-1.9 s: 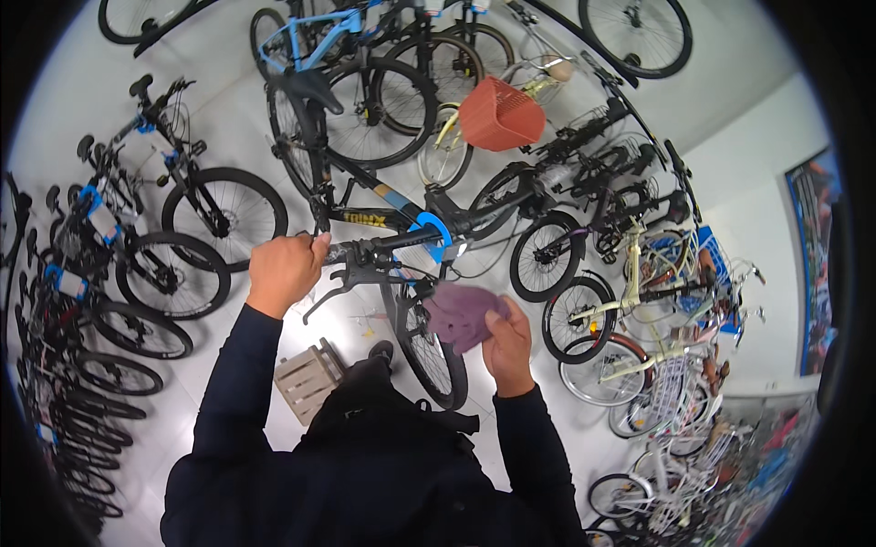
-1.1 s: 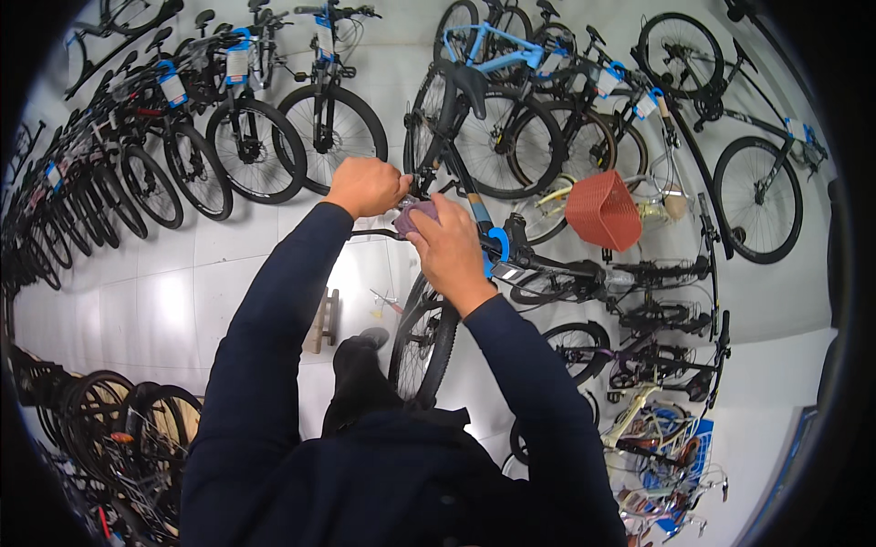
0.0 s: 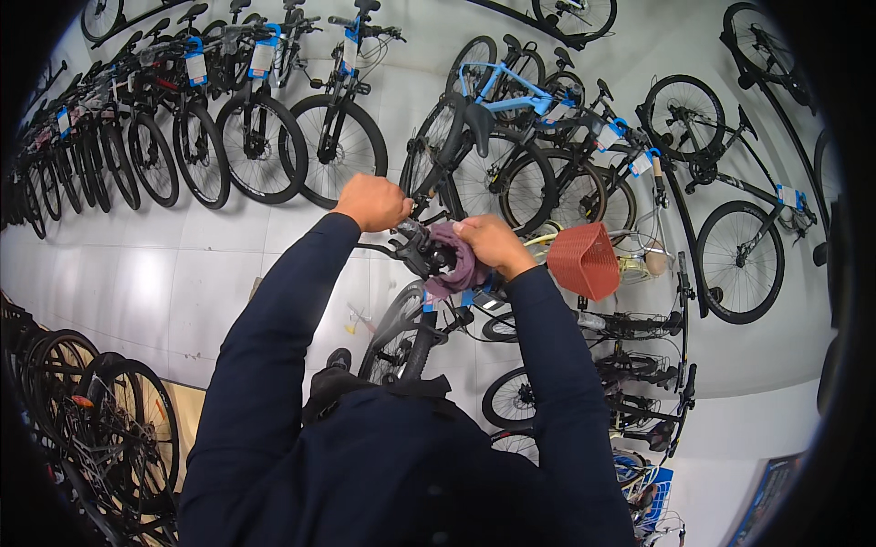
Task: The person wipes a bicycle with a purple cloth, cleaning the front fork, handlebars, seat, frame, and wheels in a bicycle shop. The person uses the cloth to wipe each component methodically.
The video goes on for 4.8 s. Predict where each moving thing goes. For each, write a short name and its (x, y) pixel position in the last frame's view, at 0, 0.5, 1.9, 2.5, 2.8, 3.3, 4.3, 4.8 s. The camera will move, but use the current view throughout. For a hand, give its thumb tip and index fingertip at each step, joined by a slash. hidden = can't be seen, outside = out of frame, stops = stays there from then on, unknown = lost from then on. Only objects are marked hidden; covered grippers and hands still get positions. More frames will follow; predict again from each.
purple cloth: (454, 260) (457, 257) (469, 244) (456, 261) (438, 261) (445, 261) (490, 291) (487, 296)
black mountain bike with yellow lettering: (452, 202) (455, 197) (453, 194) (459, 208) (463, 216) (464, 210) (474, 235) (476, 237)
left hand: (406, 202)/(383, 210) (404, 201)/(382, 209) (398, 203)/(379, 211) (398, 202)/(379, 210) (397, 203)/(378, 211) (397, 202)/(378, 210) (388, 196)/(367, 204) (390, 199)/(370, 205)
right hand: (452, 224)/(454, 235) (443, 238)/(432, 228) (477, 208)/(472, 217) (443, 255)/(449, 234) (433, 263)/(447, 240) (434, 254)/(443, 236) (506, 255)/(510, 246) (530, 284)/(527, 293)

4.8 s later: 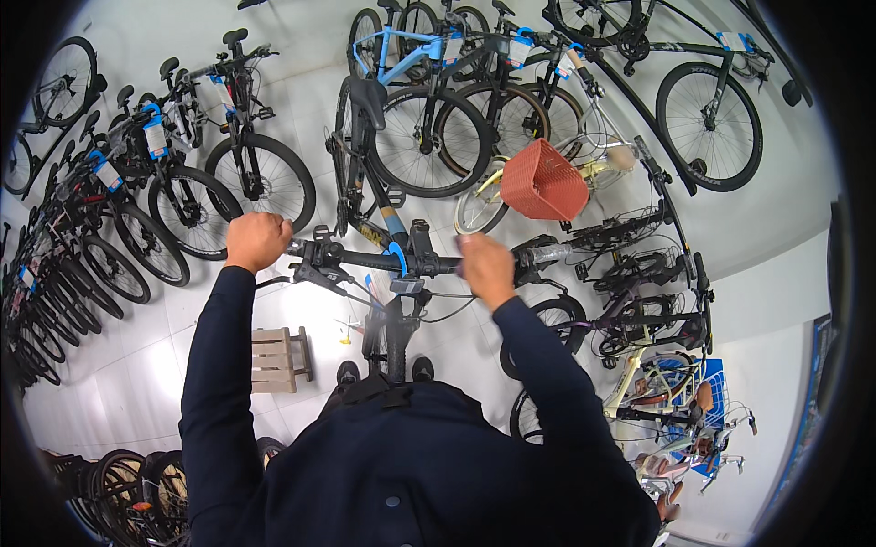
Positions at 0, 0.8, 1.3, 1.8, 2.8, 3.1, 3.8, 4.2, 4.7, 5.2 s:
purple cloth: (416, 275) (422, 280) (414, 265) (418, 241) (424, 245) (438, 278) (398, 250) (410, 276) (437, 248) (408, 259)
left hand: (287, 220)/(276, 234) (286, 223)/(276, 237) (291, 225)/(281, 238) (289, 225)/(278, 238) (286, 227)/(277, 240) (285, 226)/(275, 241) (281, 228)/(270, 243) (278, 233)/(267, 249) (278, 236)/(265, 254) (276, 237)/(262, 254)
right hand: (465, 241)/(469, 251) (387, 235)/(403, 247) (405, 250)/(406, 251) (405, 199)/(416, 199) (419, 244)/(411, 232) (452, 288)/(431, 278) (405, 250)/(403, 242) (412, 279)/(401, 264) (437, 217)/(428, 216) (422, 272)/(415, 247)

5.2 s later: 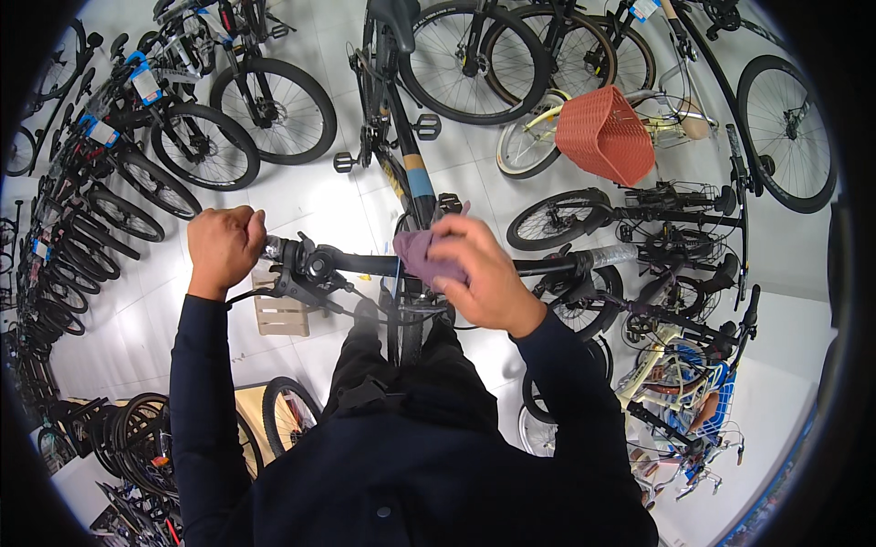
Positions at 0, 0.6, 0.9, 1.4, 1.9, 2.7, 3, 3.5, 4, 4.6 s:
purple cloth: (426, 256) (432, 286) (487, 306) (445, 273) (478, 300) (503, 255) (503, 262) (477, 260) (484, 265) (478, 238)
left hand: (258, 212)/(244, 235) (262, 206)/(252, 224) (265, 204)/(255, 222) (272, 205)/(262, 220) (270, 201)/(260, 217) stops
right hand: (444, 273)/(437, 241) (461, 283)/(451, 261) (486, 288)/(471, 275) (471, 285)/(462, 275) (494, 295)/(479, 293) (498, 263)/(496, 236) (510, 267)/(507, 236) (467, 275)/(475, 234) (475, 274)/(476, 258) (467, 235)/(477, 195)

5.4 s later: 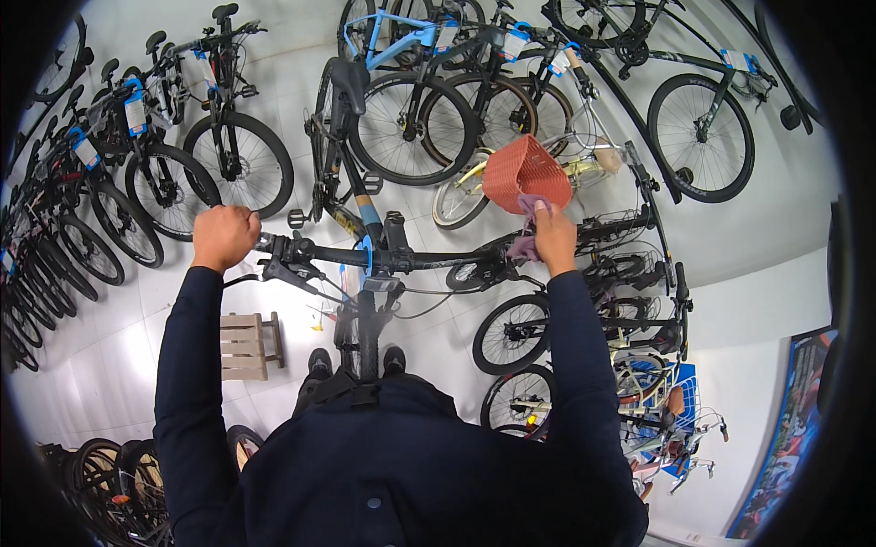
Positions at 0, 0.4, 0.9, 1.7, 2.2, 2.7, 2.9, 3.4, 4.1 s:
purple cloth: (528, 228) (483, 239) (483, 253) (515, 286) (483, 294) (472, 295) (518, 276) (438, 304) (503, 245)
right hand: (528, 209)/(525, 215) (485, 225)/(495, 235) (480, 263)/(483, 250) (466, 276)/(474, 278) (490, 278)/(495, 272) (492, 281)/(499, 272) (525, 270)/(528, 268) (443, 305)/(451, 289) (505, 262)/(512, 246)

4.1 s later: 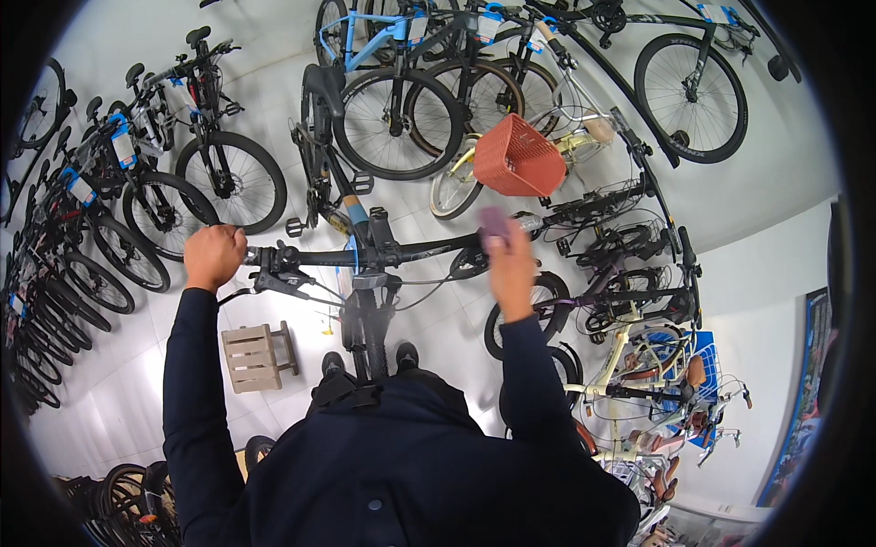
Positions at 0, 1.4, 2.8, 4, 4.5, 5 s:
purple cloth: (493, 228) (461, 239) (384, 232) (392, 216) (380, 210) (380, 213)
left hand: (238, 231)/(230, 244) (243, 231)/(236, 245) (245, 233)/(237, 248) (357, 481)/(353, 481) (352, 455)/(348, 454) (342, 465)/(338, 454)
right hand: (496, 246)/(502, 228) (456, 211)/(471, 215) (397, 232)/(406, 234) (393, 217)/(403, 214) (383, 209)/(396, 207) (385, 210)/(399, 210)

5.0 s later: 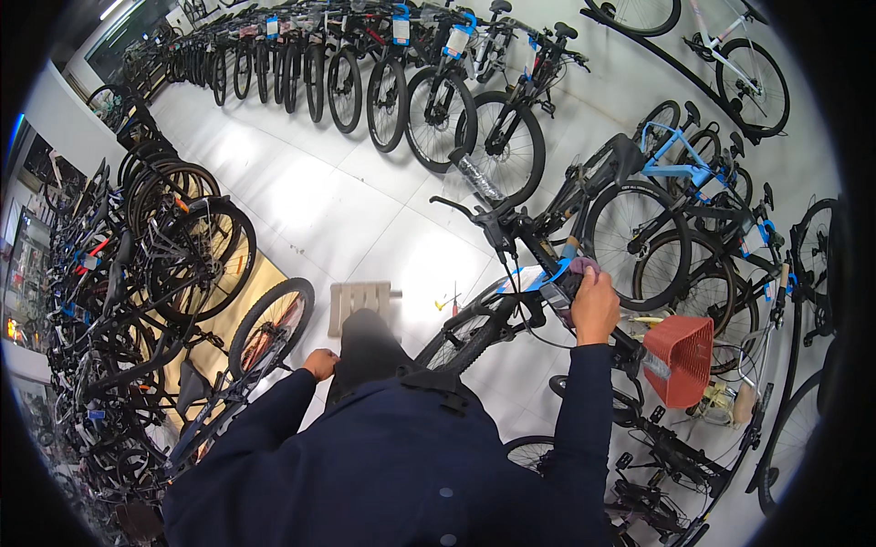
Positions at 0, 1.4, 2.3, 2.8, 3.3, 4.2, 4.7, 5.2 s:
purple cloth: (583, 268) (507, 240) (415, 231) (424, 238) (347, 173) (320, 199) (307, 209) (315, 226)
black mountain bike with yellow lettering: (568, 246) (526, 248) (486, 230) (416, 210) (414, 192) (383, 187) (378, 171) (377, 179)
left hand: (329, 368)/(337, 361) (481, 397)/(478, 378) (383, 321)/(363, 292) (289, 277)/(285, 250) (282, 256)/(262, 273) (295, 258)/(271, 272) stops
right hand: (589, 269)/(594, 282) (494, 211)/(519, 216) (416, 201)/(415, 223) (419, 216)/(430, 214) (352, 175)/(354, 159) (316, 204)/(308, 200) (308, 219)/(306, 217) (304, 222)/(302, 219)

